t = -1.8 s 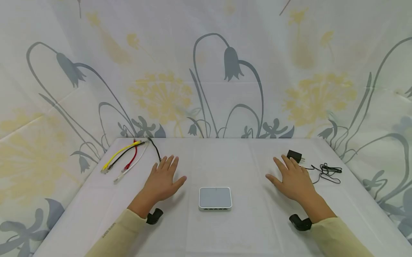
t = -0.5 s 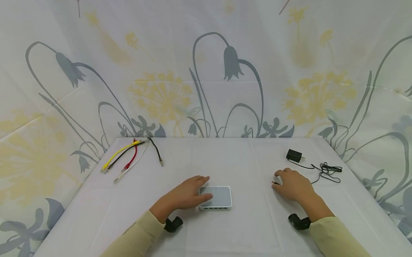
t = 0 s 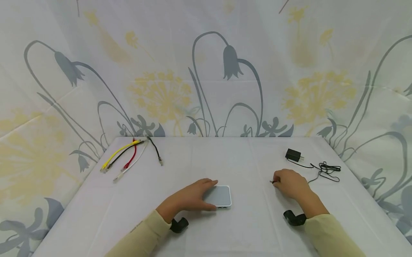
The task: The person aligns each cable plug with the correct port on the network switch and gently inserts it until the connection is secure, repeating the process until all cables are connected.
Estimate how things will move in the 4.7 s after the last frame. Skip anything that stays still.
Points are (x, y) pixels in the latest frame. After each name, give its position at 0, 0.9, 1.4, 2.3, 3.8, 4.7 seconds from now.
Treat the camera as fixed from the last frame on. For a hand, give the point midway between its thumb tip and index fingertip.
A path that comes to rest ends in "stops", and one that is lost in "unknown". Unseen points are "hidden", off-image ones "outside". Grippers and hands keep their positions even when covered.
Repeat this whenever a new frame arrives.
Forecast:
black power adapter with cord: (318, 168) (317, 169) (316, 169) (307, 172) (303, 179) (304, 179)
right hand: (275, 184) (271, 180) (265, 177) (245, 178) (236, 187) (236, 188)

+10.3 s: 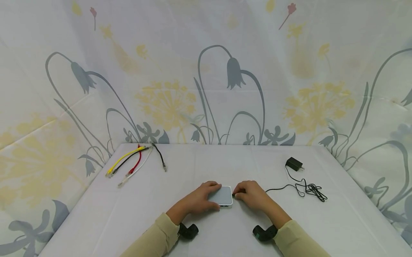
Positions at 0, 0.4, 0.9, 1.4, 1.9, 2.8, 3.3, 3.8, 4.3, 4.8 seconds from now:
small white and grey network switch: (220, 196) (220, 196) (220, 196) (220, 196) (220, 196) (220, 188) (221, 187) (224, 184) (232, 178) (237, 174)
black power adapter with cord: (305, 186) (304, 186) (304, 186) (303, 186) (304, 186) (303, 188) (301, 190) stops
left hand: (223, 194) (223, 194) (224, 194) (224, 194) (223, 193) (217, 186) (218, 183) (223, 179) (229, 173) (234, 168)
right hand: (236, 193) (236, 194) (235, 193) (236, 194) (235, 194) (235, 198) (227, 193) (225, 193) (231, 186) (237, 181)

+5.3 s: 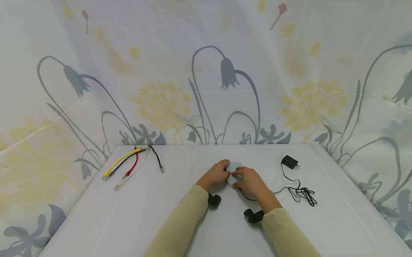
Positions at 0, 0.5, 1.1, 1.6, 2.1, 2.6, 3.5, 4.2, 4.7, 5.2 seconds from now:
short black ethernet cable: (157, 156) (157, 156) (157, 156) (157, 156) (157, 156) (157, 156) (156, 156) (157, 157) (164, 157) (170, 159)
left hand: (231, 165) (231, 166) (208, 166) (195, 165) (183, 163) (171, 164) (165, 167) (167, 170) (176, 167) (185, 168)

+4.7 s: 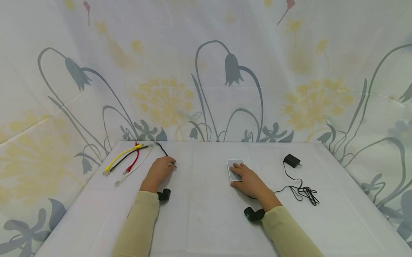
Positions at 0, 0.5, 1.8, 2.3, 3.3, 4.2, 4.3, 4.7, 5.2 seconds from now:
short black ethernet cable: (165, 153) (171, 156) (175, 167) (177, 170) (184, 175) (188, 177) (188, 177) (191, 178) (194, 179)
left hand: (177, 164) (186, 165) (195, 173) (199, 173) (207, 176) (211, 177) (211, 178) (213, 180) (216, 181)

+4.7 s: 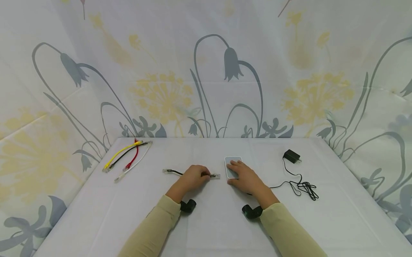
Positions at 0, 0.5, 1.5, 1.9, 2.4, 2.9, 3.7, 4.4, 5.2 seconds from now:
short black ethernet cable: (191, 175) (193, 176) (196, 175) (197, 174) (198, 174) (199, 173) (200, 174) (199, 175) (200, 179)
left hand: (212, 176) (215, 177) (218, 176) (219, 176) (220, 175) (220, 175) (221, 176) (220, 178) (206, 180)

